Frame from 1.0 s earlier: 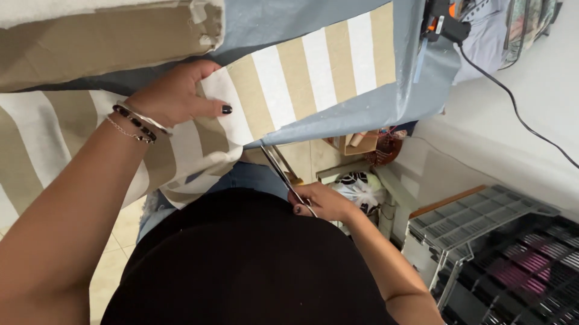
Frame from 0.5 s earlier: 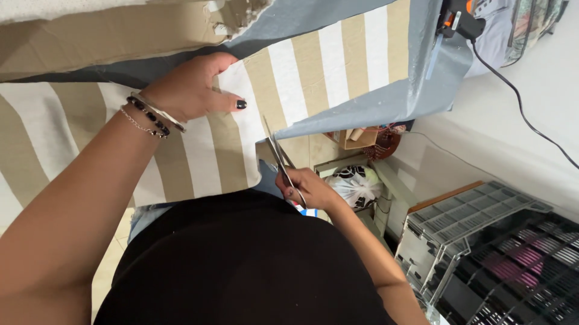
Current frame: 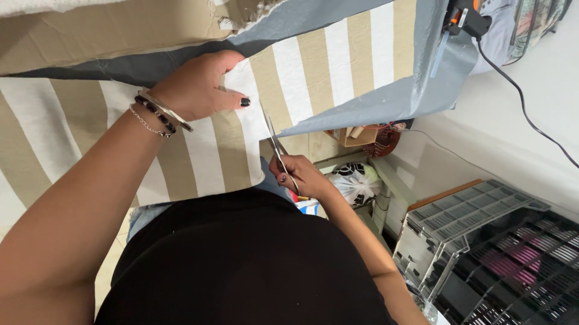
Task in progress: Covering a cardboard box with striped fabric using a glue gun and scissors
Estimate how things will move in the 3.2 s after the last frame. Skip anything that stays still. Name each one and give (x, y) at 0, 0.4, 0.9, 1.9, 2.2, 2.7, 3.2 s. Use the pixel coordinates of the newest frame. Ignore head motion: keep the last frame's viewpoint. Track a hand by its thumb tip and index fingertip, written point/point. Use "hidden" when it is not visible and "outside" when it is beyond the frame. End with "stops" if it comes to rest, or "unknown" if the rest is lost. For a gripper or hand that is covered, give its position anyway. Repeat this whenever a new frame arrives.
metal scissors: (276, 146) (275, 146) (276, 149) (275, 147) (273, 139) (274, 139) (271, 130)
left hand: (242, 101)/(253, 76) (243, 100)/(255, 72) (241, 100)/(252, 75) (240, 102)/(245, 68) (247, 106)/(244, 65) (247, 102)/(245, 67) (248, 92)/(245, 87)
right hand: (279, 174)/(282, 177) (280, 174)/(281, 178) (278, 174)/(281, 178) (279, 174)/(282, 179) (271, 165)/(274, 173) (270, 162)/(277, 172) (267, 154)/(271, 165)

